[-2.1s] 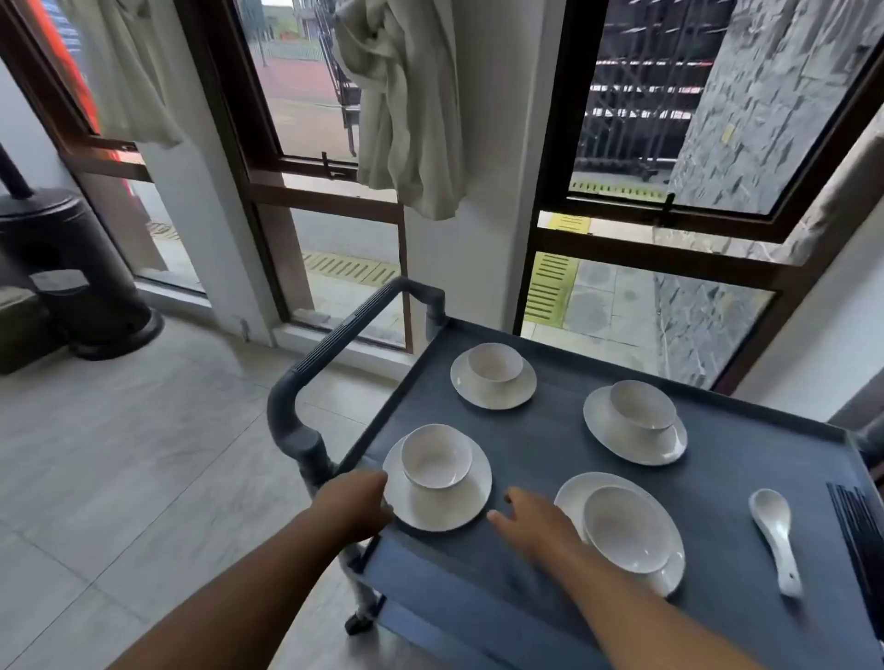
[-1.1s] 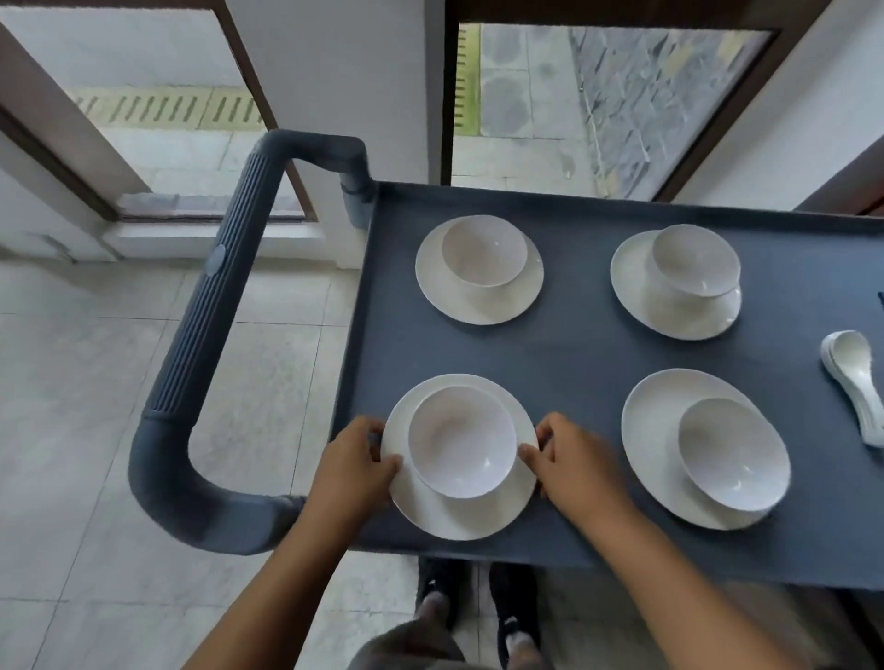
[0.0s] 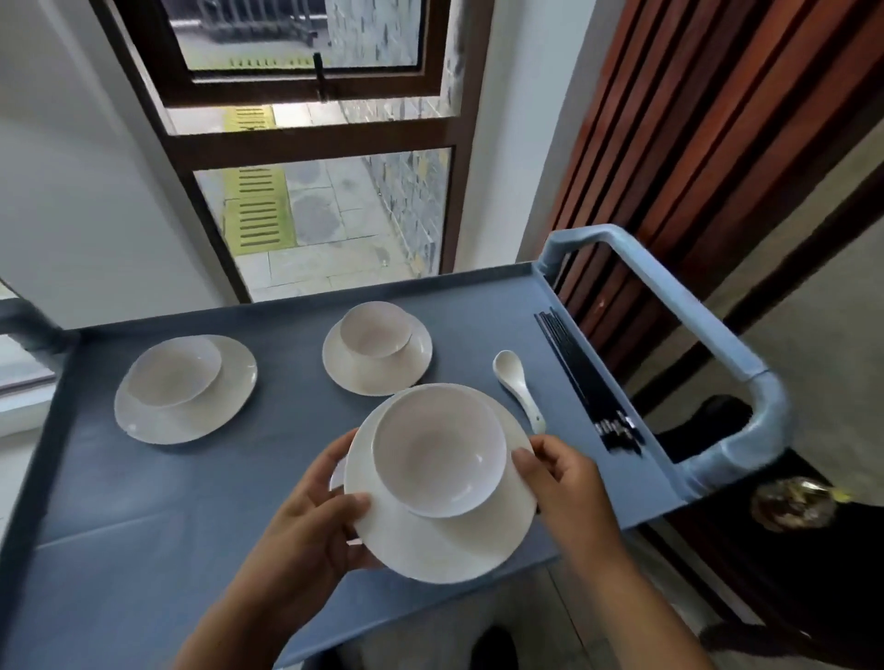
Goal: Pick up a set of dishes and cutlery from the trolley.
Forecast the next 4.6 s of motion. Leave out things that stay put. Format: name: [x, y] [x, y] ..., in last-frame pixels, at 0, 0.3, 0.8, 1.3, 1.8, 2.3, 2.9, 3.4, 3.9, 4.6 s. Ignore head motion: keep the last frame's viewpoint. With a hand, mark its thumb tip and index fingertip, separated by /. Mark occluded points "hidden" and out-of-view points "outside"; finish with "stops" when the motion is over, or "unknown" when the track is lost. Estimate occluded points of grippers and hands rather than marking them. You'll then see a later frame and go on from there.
white plate: [441, 489] [563, 468] [543, 421] [456, 379] [465, 376] [481, 367] [484, 364] [489, 358] [489, 357] [491, 369]
small white bowl: [439, 450] [565, 432] [539, 389] [453, 349] [463, 346] [481, 337] [485, 335] [491, 327] [490, 326] [489, 335]
white soup spoon: [518, 387] [518, 387] [520, 386] [522, 384] [535, 378] [573, 360] [569, 368] [561, 369] [572, 341] [566, 311]
pair of black chopsticks: hidden hidden hidden hidden hidden hidden [549, 342] [548, 346] [572, 367] [565, 337]
left hand: [370, 512]/[373, 438] [503, 498]/[512, 453] [486, 442]/[491, 416] [405, 403]/[414, 374] [417, 391]/[425, 364] [434, 380]/[441, 353] [438, 375]/[447, 349] [443, 368]/[453, 344] [443, 368]/[452, 344] [442, 394]/[443, 360]
right hand: [511, 447]/[507, 463] [620, 423]/[624, 441] [607, 376]/[595, 393] [513, 394]/[530, 396] [537, 390]/[544, 394] [573, 378]/[585, 374] [571, 379]/[585, 380] [576, 379]/[578, 380] [567, 361]/[571, 373] [539, 338]/[552, 348]

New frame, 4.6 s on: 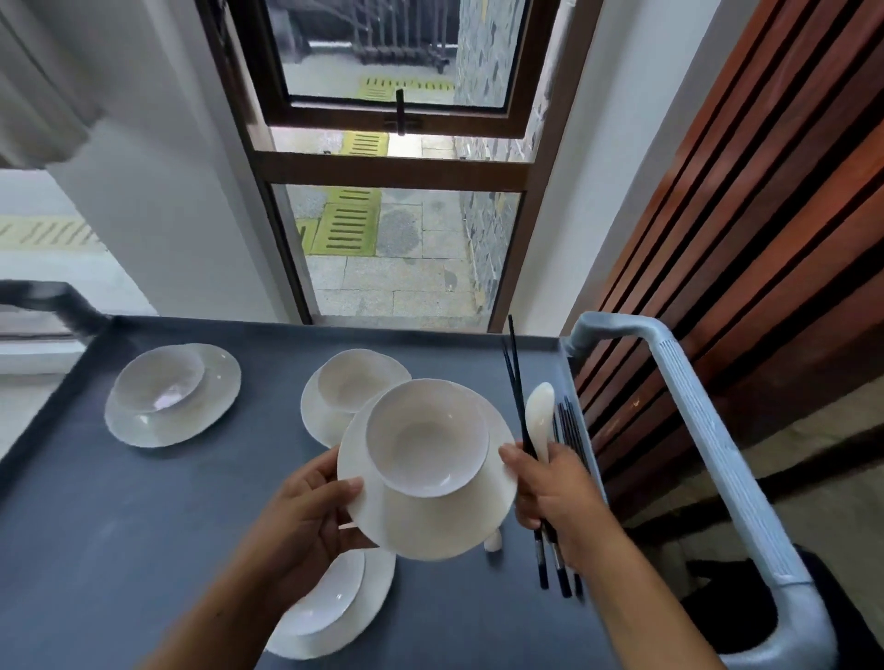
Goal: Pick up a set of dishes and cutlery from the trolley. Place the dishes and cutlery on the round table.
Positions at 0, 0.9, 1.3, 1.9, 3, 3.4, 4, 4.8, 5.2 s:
white plate: [427, 474] outside hidden hidden hidden hidden hidden hidden hidden
small white bowl: [427, 438] outside hidden hidden hidden hidden hidden hidden hidden
white soup spoon: [540, 426] outside hidden hidden hidden hidden hidden hidden hidden
pair of black chopsticks: [532, 456] outside hidden hidden hidden hidden hidden hidden hidden
left hand: [360, 489]/[379, 448] outside unknown
right hand: [501, 448]/[513, 465] outside unknown

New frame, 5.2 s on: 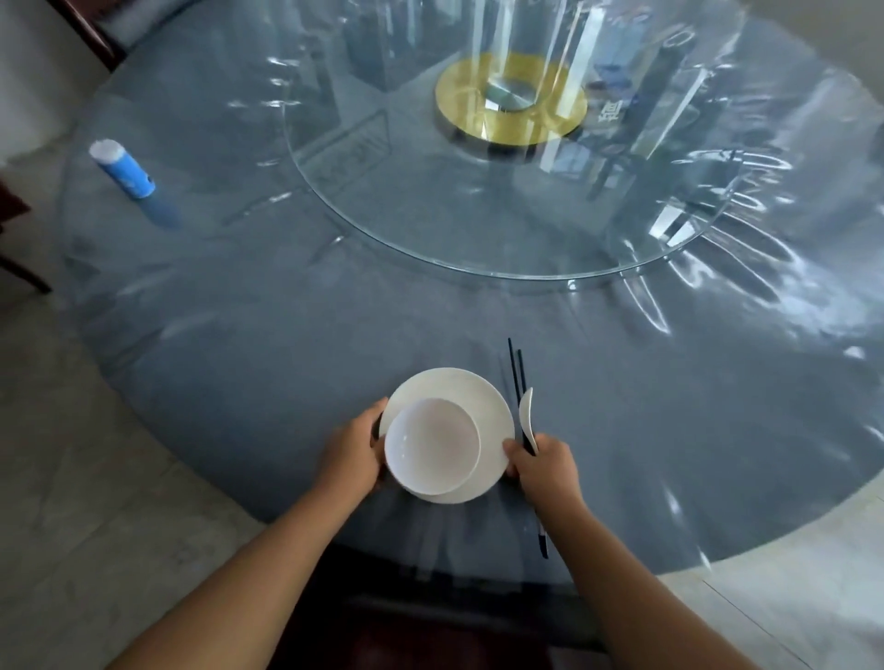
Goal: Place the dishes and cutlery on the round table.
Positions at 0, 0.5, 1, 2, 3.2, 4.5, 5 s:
small white bowl: [432, 446] [434, 446] [446, 422] stops
white soup spoon: [528, 420] [524, 420] [532, 409] [568, 357] [522, 373] [462, 427] [463, 427]
pair of black chopsticks: [528, 448] [517, 450] [522, 436] [530, 435] [494, 443] stops
left hand: [389, 436]/[397, 400] [388, 442]/[394, 416] [397, 417]/[407, 408] [512, 527]/[511, 543] [444, 519]/[447, 534] [378, 406]/[377, 407] [389, 428]/[395, 413]
right hand: [510, 444]/[514, 468] [492, 445]/[489, 456] [503, 428]/[498, 443] [548, 369]/[536, 378] [544, 382]/[525, 399] [541, 412]/[536, 427] [512, 444]/[525, 458]

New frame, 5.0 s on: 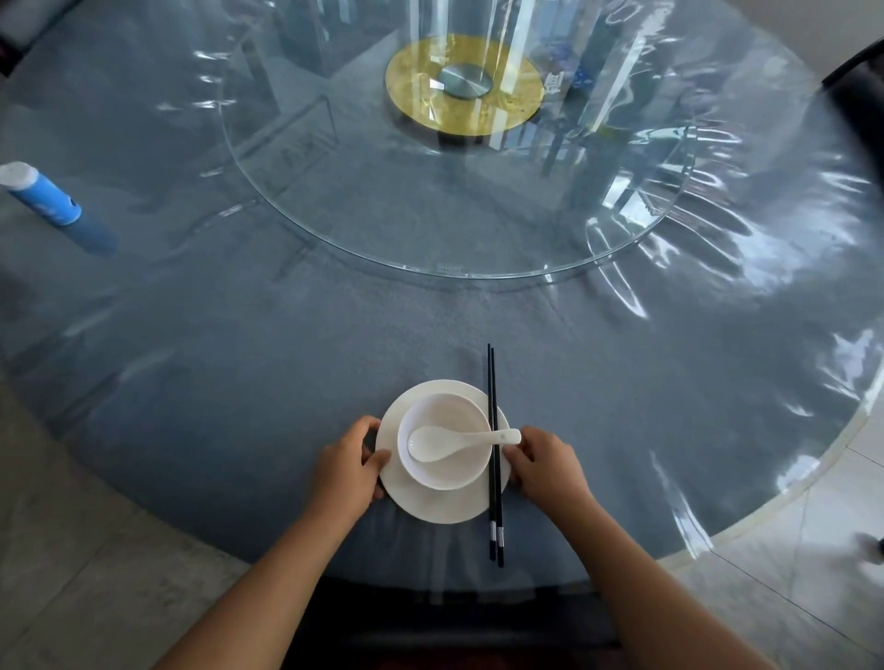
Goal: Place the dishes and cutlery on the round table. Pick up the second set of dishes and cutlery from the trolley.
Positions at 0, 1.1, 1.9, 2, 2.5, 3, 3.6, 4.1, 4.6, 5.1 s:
left hand: [383, 451]/[388, 436] outside outside outside outside outside outside outside outside outside
right hand: [510, 450]/[524, 464] outside outside outside outside outside outside outside outside outside

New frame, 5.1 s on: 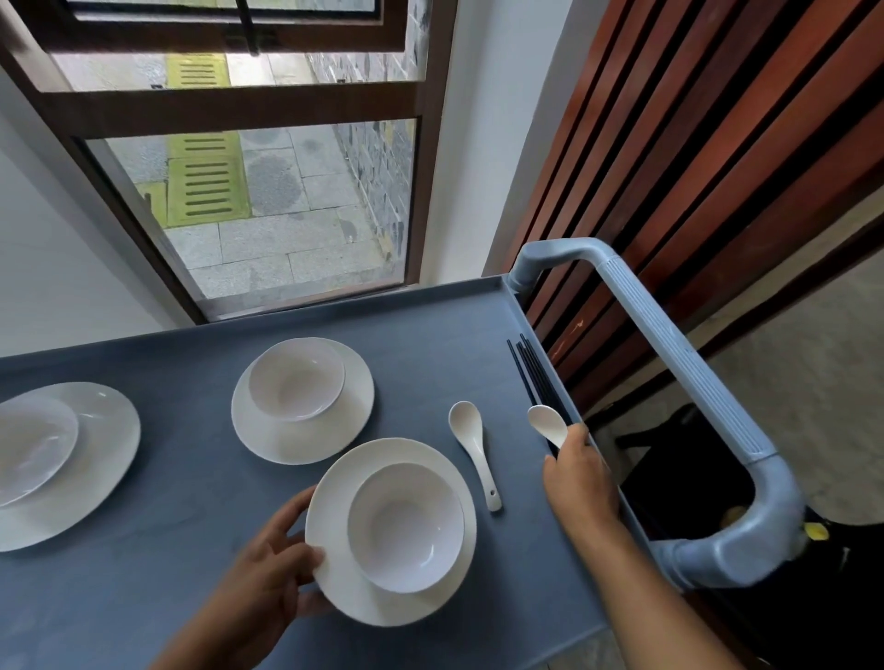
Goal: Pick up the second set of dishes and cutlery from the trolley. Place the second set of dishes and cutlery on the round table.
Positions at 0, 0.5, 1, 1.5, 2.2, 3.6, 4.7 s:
white plate: [391, 532] [392, 527] [377, 533] [351, 547] outside hidden hidden
small white bowl: [405, 528] [405, 522] [386, 528] [360, 542] outside hidden hidden
white soup spoon: [552, 430] [545, 432] [539, 432] [534, 429] [284, 463] hidden hidden
pair of black chopsticks: [530, 384] [531, 419] [538, 441] [533, 440] [288, 499] hidden hidden
left hand: [326, 570]/[340, 493] [322, 563]/[339, 492] [302, 573]/[323, 496] [270, 587]/[297, 507] outside unknown
right hand: [553, 453]/[571, 445] [552, 450]/[564, 453] [539, 452]/[554, 454] [544, 452]/[547, 459] [274, 515]/[310, 513] unknown

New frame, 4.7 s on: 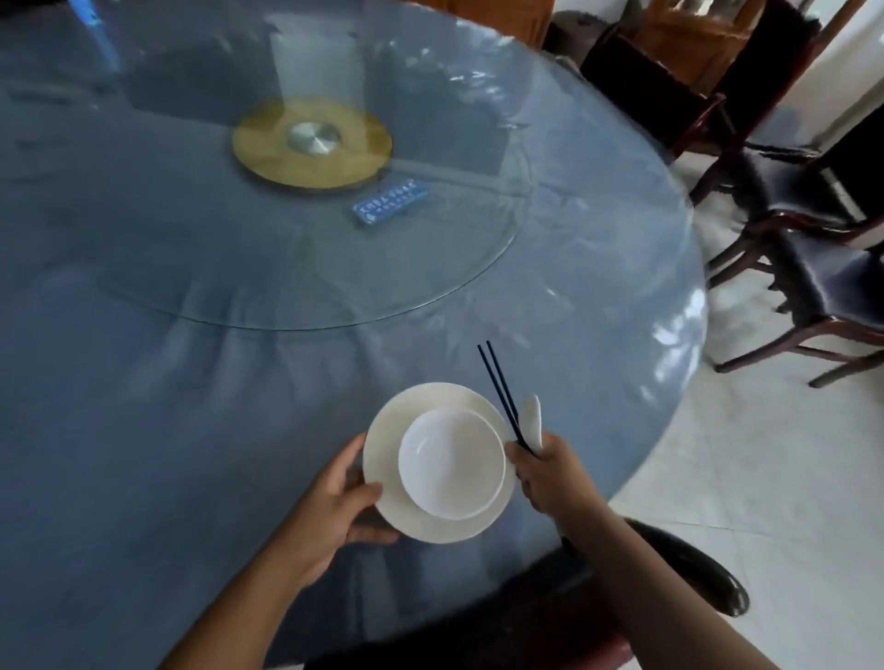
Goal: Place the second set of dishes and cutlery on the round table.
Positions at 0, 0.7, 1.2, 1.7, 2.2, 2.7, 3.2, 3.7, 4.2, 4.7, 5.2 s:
white plate: [439, 463] [436, 430] stops
small white bowl: [452, 464] [446, 429] [449, 425] [449, 425] [449, 425] [449, 425] [449, 425] [449, 425] [450, 422] [441, 418] [438, 423]
white soup spoon: [532, 426] [506, 392] [569, 378] [548, 388] [497, 343] [466, 355] [471, 354] [475, 395] [450, 424] stops
pair of black chopsticks: [525, 445] [507, 412] [563, 406] [536, 408] [502, 420] [489, 423] stops
left hand: [382, 489]/[385, 437] [381, 461]/[384, 410] [471, 540]/[481, 534] [567, 490]/[565, 497] [533, 496]/[537, 507] [522, 486]/[528, 505] [522, 481]/[526, 504] [402, 469]/[407, 468] [417, 445]/[413, 413] [395, 440]/[395, 425] [389, 471]/[388, 453]
right hand: [511, 450]/[527, 462] [496, 417]/[505, 430] [551, 407]/[546, 419] [519, 411]/[513, 427] [485, 363]/[495, 373] [461, 377]/[476, 375] [453, 367]/[485, 374] [496, 386]/[478, 373] [461, 411]/[464, 394] [464, 366]/[483, 377] [494, 409]/[502, 417]

